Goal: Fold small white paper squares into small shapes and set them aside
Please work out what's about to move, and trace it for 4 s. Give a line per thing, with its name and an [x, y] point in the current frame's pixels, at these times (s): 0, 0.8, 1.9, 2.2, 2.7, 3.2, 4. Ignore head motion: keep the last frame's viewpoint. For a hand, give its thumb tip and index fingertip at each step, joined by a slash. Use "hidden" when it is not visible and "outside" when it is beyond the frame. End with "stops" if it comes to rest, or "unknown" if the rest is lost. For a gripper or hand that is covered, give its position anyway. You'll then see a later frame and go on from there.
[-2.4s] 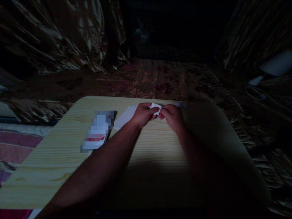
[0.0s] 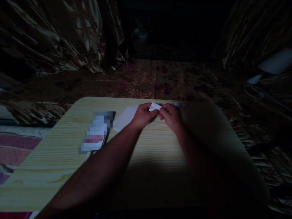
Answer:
small folded white paper: [155, 107] [155, 108] [155, 114] [154, 116] [153, 117] [155, 117] [156, 117]
right hand: [160, 109]/[160, 112] [159, 109]/[161, 112] [158, 110]/[160, 108] [156, 113]/[157, 112] [157, 113]/[157, 113] stops

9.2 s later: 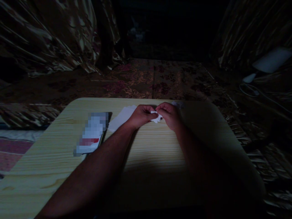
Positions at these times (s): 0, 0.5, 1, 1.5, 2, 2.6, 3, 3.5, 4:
left hand: [159, 116]/[155, 117] [160, 116]/[155, 116] [157, 112]/[151, 113] [156, 111]/[151, 112] [157, 111]/[152, 112] [156, 110]/[152, 111] [156, 111]/[151, 112] [155, 111]/[151, 112] [154, 111]/[151, 110]

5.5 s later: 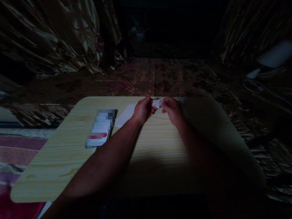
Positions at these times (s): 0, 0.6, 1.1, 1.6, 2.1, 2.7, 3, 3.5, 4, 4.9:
left hand: [152, 96]/[154, 104] [159, 107]/[159, 103] stops
right hand: [161, 104]/[163, 105] [161, 106]/[161, 104] [163, 102]/[162, 101] [158, 105]/[161, 102] [159, 105]/[162, 99] [160, 106]/[160, 102] [159, 106]/[160, 105] [159, 107]/[159, 107] [159, 107]/[159, 107] [160, 106]/[161, 104]

